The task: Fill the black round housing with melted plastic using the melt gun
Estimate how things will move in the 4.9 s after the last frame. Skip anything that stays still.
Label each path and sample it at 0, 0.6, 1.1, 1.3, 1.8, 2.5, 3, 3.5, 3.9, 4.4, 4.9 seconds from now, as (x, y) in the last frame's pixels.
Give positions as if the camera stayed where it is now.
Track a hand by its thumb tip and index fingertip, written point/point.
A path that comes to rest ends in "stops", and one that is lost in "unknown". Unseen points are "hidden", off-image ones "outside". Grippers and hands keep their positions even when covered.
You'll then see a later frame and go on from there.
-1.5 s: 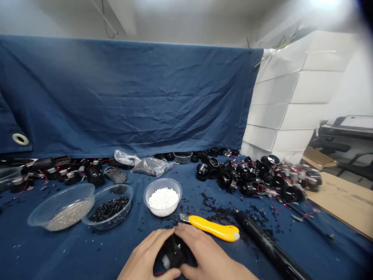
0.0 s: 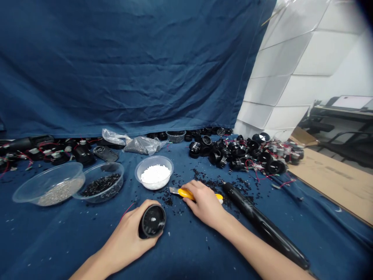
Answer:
black round housing with wires: (153, 222) (148, 215) (141, 207) (141, 207) (143, 210) (146, 211) stops
yellow utility knife: (190, 194) (176, 203) (187, 272) (183, 270) (180, 215) (180, 224) (179, 232) (199, 191) (204, 196) stops
black corded melt gun: (263, 225) (263, 225) (263, 225) (263, 225) (263, 225) (263, 225) (263, 225) (263, 225) (263, 225) (262, 226) (258, 231)
left hand: (157, 229)/(162, 214) (154, 220)/(157, 203) (149, 214)/(148, 197) (148, 213)/(147, 196) (151, 216)/(151, 198) (150, 219)/(153, 201) (157, 219)/(156, 204) (154, 220)/(156, 203) (154, 218)/(154, 202) (155, 219)/(157, 205) (151, 223)/(154, 209)
right hand: (187, 198)/(181, 191) (181, 209)/(168, 199) outside/(182, 242) outside/(190, 259) (176, 224)/(181, 221) (175, 236)/(182, 233) (175, 244)/(180, 239) (201, 196)/(202, 192) (228, 178)/(226, 176) (271, 220)/(246, 221) (264, 210)/(246, 202)

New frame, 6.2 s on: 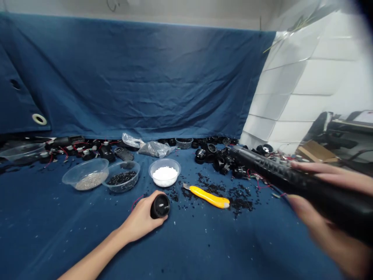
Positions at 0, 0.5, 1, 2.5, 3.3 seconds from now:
black round housing with wires: (160, 206) (177, 213) (181, 221) (180, 220) (178, 217)
black corded melt gun: hidden hidden (248, 173) (231, 176) (208, 169)
left hand: (164, 214)/(168, 200) (192, 232)/(187, 203) (197, 232)/(190, 212) (197, 234)/(190, 211) (191, 226)/(187, 213)

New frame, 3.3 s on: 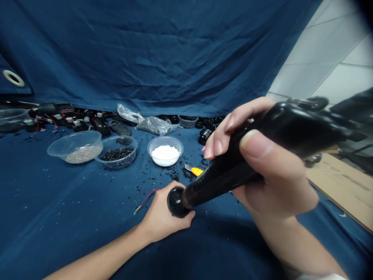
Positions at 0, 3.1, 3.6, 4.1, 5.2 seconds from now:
black round housing with wires: (177, 202) (180, 213) (178, 208) (179, 213) (178, 202)
left hand: (191, 212)/(188, 198) (195, 232)/(193, 208) (194, 220)/(188, 203) (195, 229)/(193, 209) (192, 215)/(188, 198)

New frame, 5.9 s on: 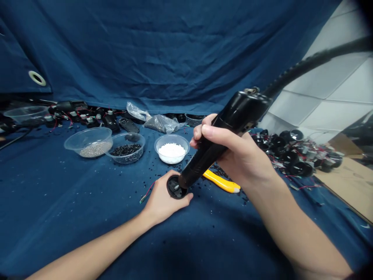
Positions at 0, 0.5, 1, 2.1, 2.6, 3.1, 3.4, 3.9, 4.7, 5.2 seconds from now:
black round housing with wires: (175, 187) (180, 194) (172, 184) (166, 177) (168, 178) (170, 181) (175, 188) (173, 186) (174, 186) (182, 196)
black corded melt gun: (217, 142) (236, 147) (220, 143) (208, 142) (222, 143) (219, 137) (227, 146) (248, 158) (212, 141) (215, 148)
left hand: (191, 194)/(184, 185) (195, 204)/(188, 192) (186, 189)/(179, 179) (180, 180)/(172, 171) (182, 183)/(175, 173) (185, 186)/(177, 174) (191, 195)/(184, 182) (187, 193)/(182, 179) (188, 193)/(181, 181) (195, 207)/(187, 191)
right hand: (203, 127)/(209, 134) (234, 164)/(231, 150) (218, 109)/(219, 123) (224, 106)/(218, 117) (225, 163)/(208, 127) (211, 130)/(226, 131) (244, 158)/(213, 128) (249, 191)/(225, 146) (212, 117)/(226, 135) (234, 134)/(218, 133)

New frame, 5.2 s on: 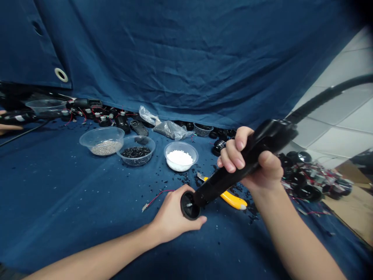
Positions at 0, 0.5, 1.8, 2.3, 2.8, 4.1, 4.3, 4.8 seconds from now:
black round housing with wires: (189, 205) (175, 181) (194, 231) (191, 215) (182, 193) (181, 191) (181, 192) (184, 197)
black corded melt gun: (242, 163) (224, 158) hidden hidden (287, 161) (300, 175) (311, 178) (342, 231)
left hand: (203, 218)/(195, 200) (185, 187)/(180, 177) (201, 268)/(206, 237) (201, 237)/(203, 214) (196, 205)/(194, 188) (195, 206)/(193, 187) (194, 205)/(192, 186) (194, 213)/(195, 195)
right hand: (267, 154)/(243, 149) (251, 127)/(241, 138) unknown

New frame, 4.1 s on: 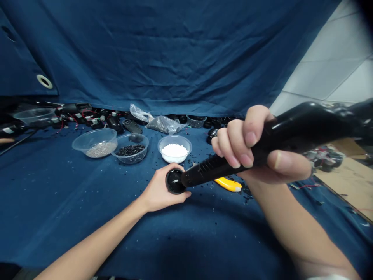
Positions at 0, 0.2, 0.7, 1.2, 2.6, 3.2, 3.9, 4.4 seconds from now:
black round housing with wires: (175, 181) (175, 182) (178, 187) (181, 193) (170, 176) (182, 192) (187, 199) (189, 205)
black corded melt gun: (256, 148) (263, 149) (292, 192) (287, 184) (203, 143) (231, 154) (229, 155) (239, 153)
left hand: (189, 194)/(186, 177) (188, 193)/(185, 176) (189, 200)/(189, 183) (190, 208)/(191, 189) (181, 181)/(175, 174) (194, 205)/(188, 188) (202, 220)/(197, 196) (207, 235)/(202, 204)
right hand: (275, 161)/(261, 148) (286, 174)/(263, 157) unknown

